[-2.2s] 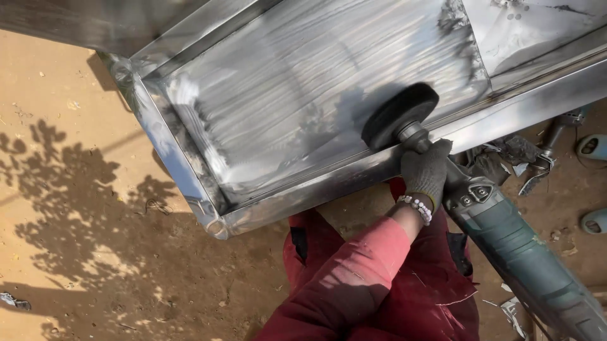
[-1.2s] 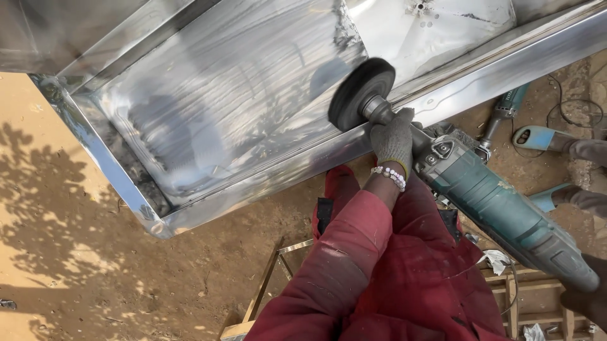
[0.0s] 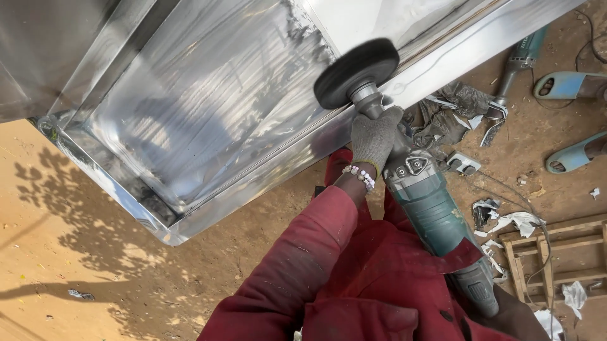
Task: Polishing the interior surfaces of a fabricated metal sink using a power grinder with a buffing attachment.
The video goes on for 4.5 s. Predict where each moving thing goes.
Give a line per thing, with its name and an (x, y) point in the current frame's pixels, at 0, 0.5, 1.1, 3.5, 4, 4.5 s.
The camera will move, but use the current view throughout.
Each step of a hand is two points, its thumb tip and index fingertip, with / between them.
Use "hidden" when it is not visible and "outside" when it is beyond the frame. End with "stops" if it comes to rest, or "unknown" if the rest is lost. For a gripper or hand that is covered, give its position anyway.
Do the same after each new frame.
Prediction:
teal power grinder with black buffing wheel: (421, 194) (377, 190) (381, 183) (395, 186) (422, 194) (408, 194)
left hand: (412, 102)/(390, 111) (378, 116)/(377, 101) (382, 105)/(373, 101) (337, 113)/(342, 114) (371, 108)/(373, 124) (372, 108)/(363, 107)
right hand: (459, 303)/(474, 299) (408, 311)/(407, 289) (410, 300)/(405, 277) unknown

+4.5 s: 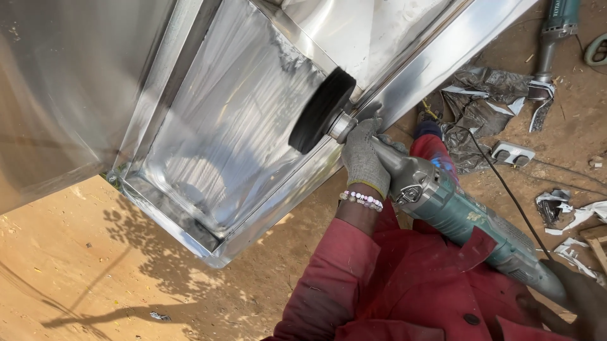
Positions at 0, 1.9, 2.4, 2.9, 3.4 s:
teal power grinder with black buffing wheel: (438, 201) (579, 109) (544, 132) (445, 194) (408, 195)
left hand: (378, 121)/(370, 121) (533, 1)/(497, 33) (475, 43)/(476, 66) (403, 118)/(397, 122) (359, 133)/(362, 142)
right hand: (527, 302)/(539, 261) outside outside (518, 308)/(537, 290) (489, 291)/(505, 280)

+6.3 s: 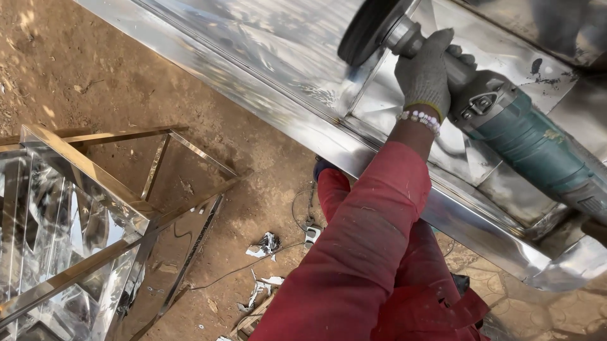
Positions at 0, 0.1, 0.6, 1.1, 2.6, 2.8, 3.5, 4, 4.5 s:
teal power grinder with black buffing wheel: (512, 128) (528, 103) (521, 137) (547, 73) (465, 191) (435, 193) (345, 186) (328, 189) (208, 99)
left hand: (454, 32)/(441, 42) (480, 1)/(464, 16) (471, 38)/(463, 50) outside (434, 74)/(423, 89) (395, 95)/(389, 104) (341, 96)/(337, 99) (334, 102)/(329, 105) (212, 17)/(213, 34)

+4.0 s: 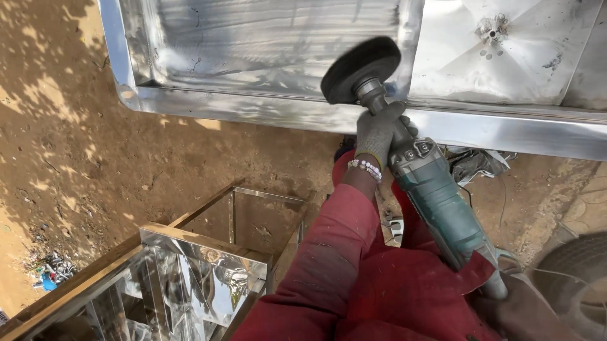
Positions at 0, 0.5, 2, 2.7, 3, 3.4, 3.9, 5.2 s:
teal power grinder with black buffing wheel: (427, 180) (286, 150) (418, 200) (236, 125) (261, 133) (406, 181) (326, 152) (297, 149)
left hand: (404, 103)/(397, 108) (271, 85)/(269, 97) (401, 127)/(394, 138) (220, 74)/(210, 82) (242, 71)/(246, 79) (389, 107)/(384, 112) (304, 92)/(304, 98) (283, 88)/(286, 104)
right hand: (474, 301)/(479, 299) (326, 242)/(330, 234) (425, 313)/(438, 310) (288, 211)/(293, 208) (315, 228)/(317, 224) (420, 298)/(435, 291) (363, 253)/(375, 253) (322, 267)/(329, 262)

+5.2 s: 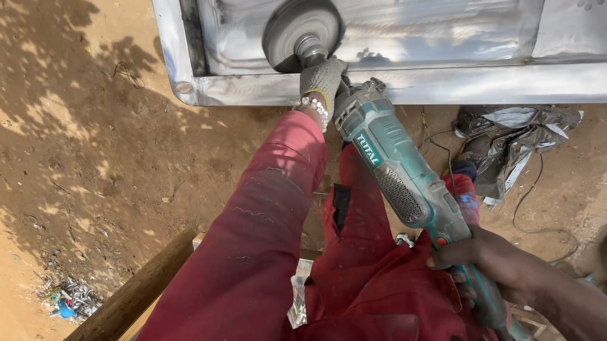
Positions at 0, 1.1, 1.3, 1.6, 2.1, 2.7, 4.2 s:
teal power grinder with black buffing wheel: (376, 133) (562, 155) (561, 143) (402, 114) (330, 87) outside outside
left hand: (344, 68)/(349, 86) (546, 72)/(524, 83) (544, 52)/(524, 66) (362, 50)/(364, 61) (276, 39)/(276, 48) (568, 39)/(563, 47) outside/(571, 45)
right hand: (432, 265)/(439, 258) outside outside (471, 226)/(480, 218) (407, 176)/(427, 171) (580, 242)/(596, 241) outside

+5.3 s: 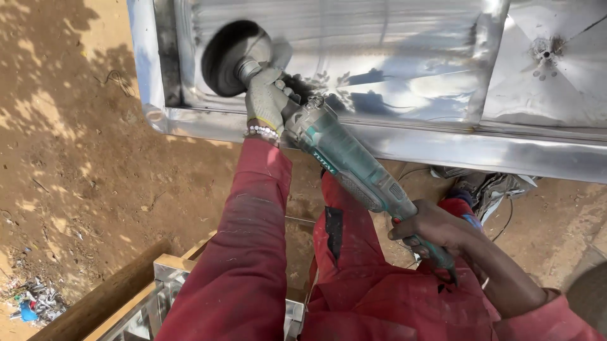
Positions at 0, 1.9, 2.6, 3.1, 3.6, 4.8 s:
teal power grinder with black buffing wheel: (324, 140) (519, 178) (278, 104) (398, 128) (495, 152) (511, 153)
left hand: (280, 70)/(276, 79) (505, 64)/(504, 75) (236, 36)/(234, 46) (358, 44)/(360, 51) (475, 38)/(473, 51) (486, 38)/(482, 54)
right hand: (391, 237)/(408, 235) (522, 284)/(530, 290) (335, 196)/(343, 193) (449, 236)/(464, 239) (505, 269)/(516, 270) (521, 268)/(539, 268)

